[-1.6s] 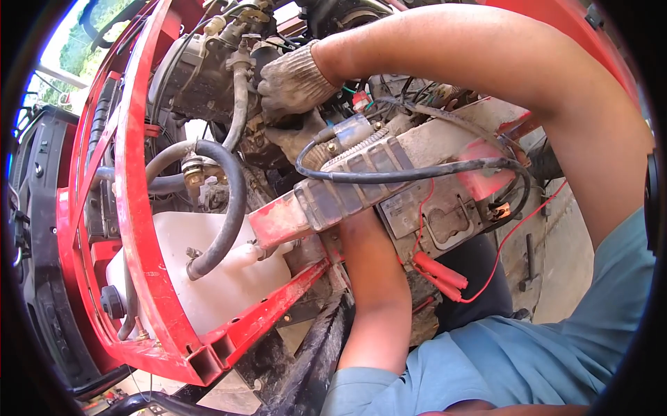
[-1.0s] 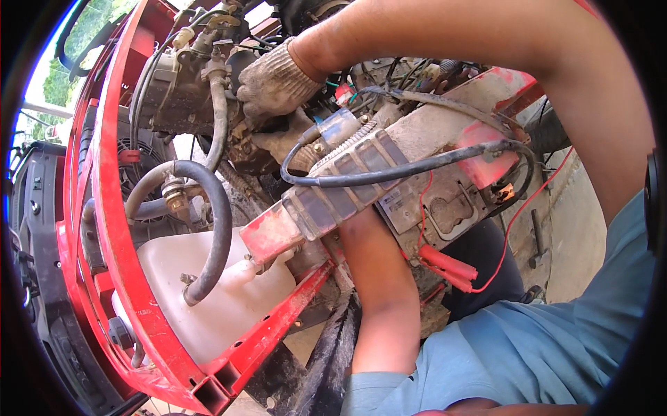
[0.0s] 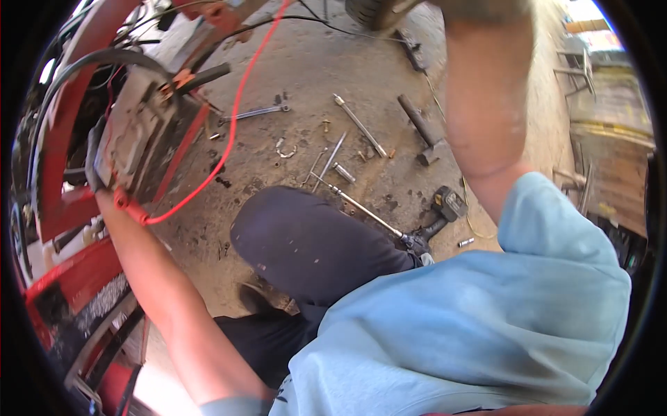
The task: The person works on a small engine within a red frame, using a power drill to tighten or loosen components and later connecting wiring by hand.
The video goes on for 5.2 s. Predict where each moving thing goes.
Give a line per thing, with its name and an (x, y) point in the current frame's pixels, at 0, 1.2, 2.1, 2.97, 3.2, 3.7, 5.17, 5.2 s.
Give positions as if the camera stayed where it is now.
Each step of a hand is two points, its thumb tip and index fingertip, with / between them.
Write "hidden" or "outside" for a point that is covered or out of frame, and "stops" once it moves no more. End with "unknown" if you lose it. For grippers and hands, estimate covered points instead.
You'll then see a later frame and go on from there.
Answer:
long red-handled screwdriver: (329, 162) (329, 162) (325, 164) (125, 348) (134, 291) (94, 180) (82, 191) (81, 193)
short sledge hammer: (424, 135) (424, 135) (428, 113) (447, 174) (485, 204) (373, 252) (178, 279) (177, 282)
left hand: (93, 139)/(103, 127) (65, 219)/(70, 203) (309, 225)/(300, 212) outside/(229, 398) (187, 356)/(197, 343) (116, 212)/(130, 207) (93, 205)/(107, 192) (92, 204)/(104, 192)
right hand: (331, 17)/(312, 19) (348, 200)/(352, 191) (426, 108)/(426, 112) (433, 194)/(447, 160) (474, 203)/(491, 149) (363, 241)/(324, 193) (195, 273)/(184, 256) (193, 271)/(182, 254)

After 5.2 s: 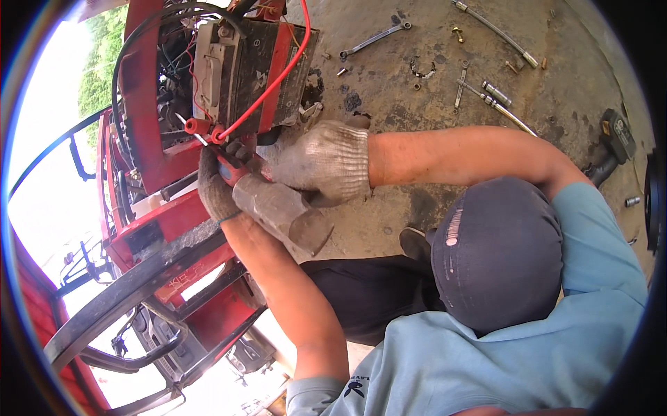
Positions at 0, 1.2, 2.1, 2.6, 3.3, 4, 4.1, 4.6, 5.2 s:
long red-handled screwdriver: (212, 148) (211, 145) (215, 141) (238, 154) (473, 142) (482, 126) (479, 140) stops
short sledge hammer: (281, 206) (309, 209) (289, 192) (384, 203) (573, 86) (586, 41) stops
left hand: (204, 145)/(220, 134) (206, 147)/(223, 138) (214, 136)/(230, 132) (257, 153)/(273, 151) (458, 185)/(456, 175) (446, 171)/(439, 159) (449, 166)/(438, 152) (454, 172)/(441, 168) (450, 151)/(447, 137)
right hand: (306, 196)/(293, 177) (330, 202)/(313, 180) (326, 182)/(301, 168) (414, 175)/(393, 165) (567, 96)/(559, 77) (548, 11)/(542, 4) (550, 17)/(545, 9) (554, 19)/(553, 19) outside

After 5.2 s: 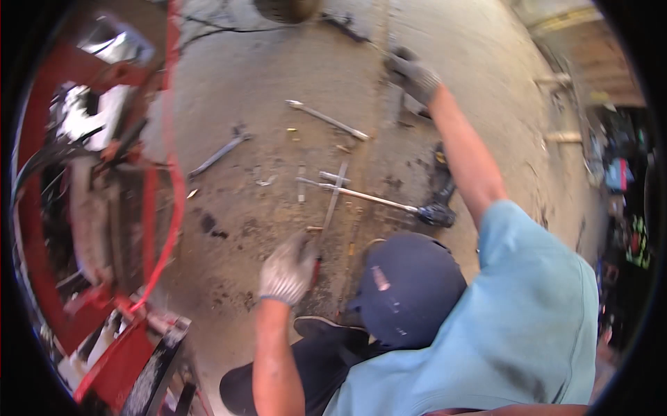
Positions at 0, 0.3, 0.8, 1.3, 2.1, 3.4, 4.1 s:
left hand: (312, 248)/(305, 236) (316, 187)/(366, 172) outside/(301, 415) unknown
right hand: (389, 56)/(383, 57) (370, 218)/(362, 200) outside unknown

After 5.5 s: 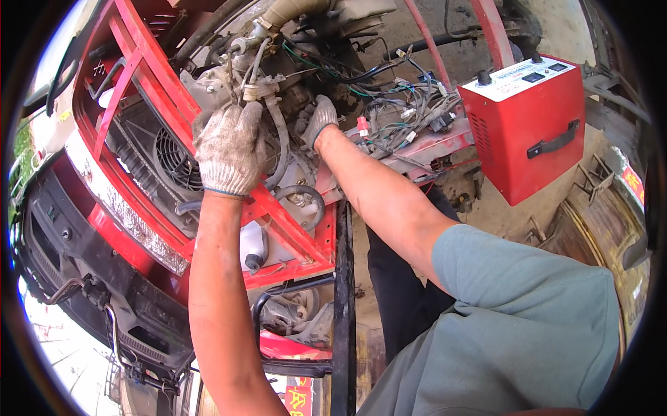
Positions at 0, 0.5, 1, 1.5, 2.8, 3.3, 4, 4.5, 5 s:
left hand: (255, 130)/(258, 107) (253, 122)/(260, 101) (296, 178)/(305, 149) (194, 170)/(191, 161) (206, 180)/(207, 173) (209, 177)/(208, 169) (204, 172)/(198, 162) (217, 164)/(215, 154) (206, 181)/(205, 174)
right hand: (317, 92)/(312, 103) (304, 95)/(287, 104) (309, 150)/(291, 143) (295, 112)/(288, 122) (293, 107)/(276, 110) (295, 106)/(282, 111) (285, 105)/(272, 106) (304, 91)/(288, 93) (293, 108)/(278, 114)

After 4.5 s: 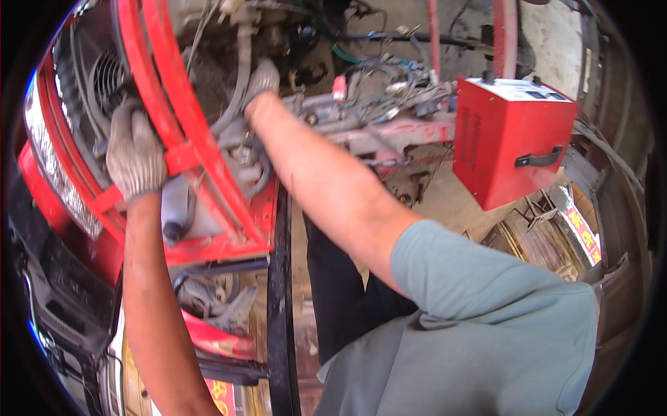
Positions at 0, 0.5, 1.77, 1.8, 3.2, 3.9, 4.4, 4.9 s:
left hand: (132, 121)/(132, 109) (115, 142)/(117, 134) (113, 160)/(115, 150) (110, 166)/(112, 157) (206, 73)/(218, 35) (201, 67)/(207, 50) (207, 66)/(214, 51) (202, 70)/(210, 54)
right hand: (250, 57)/(232, 56) (233, 72)/(214, 77) (225, 79)/(206, 82) (219, 85)/(202, 89) (239, 67)/(236, 60) (215, 85)/(214, 89) (212, 81)/(212, 86) (209, 87)/(211, 92)

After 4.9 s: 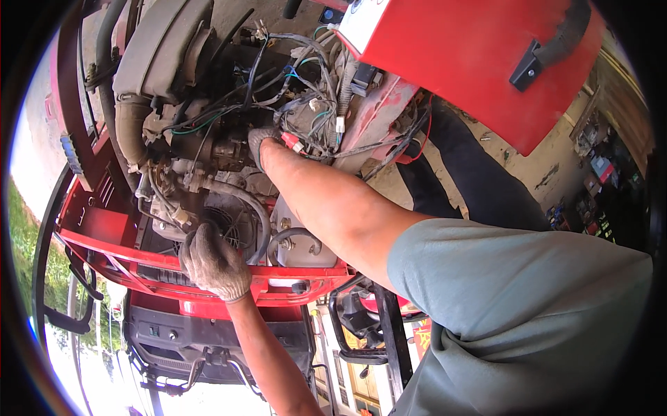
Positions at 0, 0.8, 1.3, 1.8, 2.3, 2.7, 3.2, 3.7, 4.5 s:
left hand: (213, 235)/(206, 224) (212, 227)/(206, 216) (213, 237)/(206, 226) (216, 237)/(206, 226) (212, 239)/(201, 229) (213, 222)/(202, 211) (186, 221)/(175, 214) (318, 274)/(284, 261) (289, 54)/(276, 57)
right hand: (253, 143)/(259, 142) (251, 107)/(260, 102) (253, 119)/(258, 122) (250, 121)/(258, 127) (245, 123)/(256, 126) (235, 124)/(242, 131) (491, 168)/(471, 154) (490, 115)/(487, 109) (477, 41)/(477, 33)

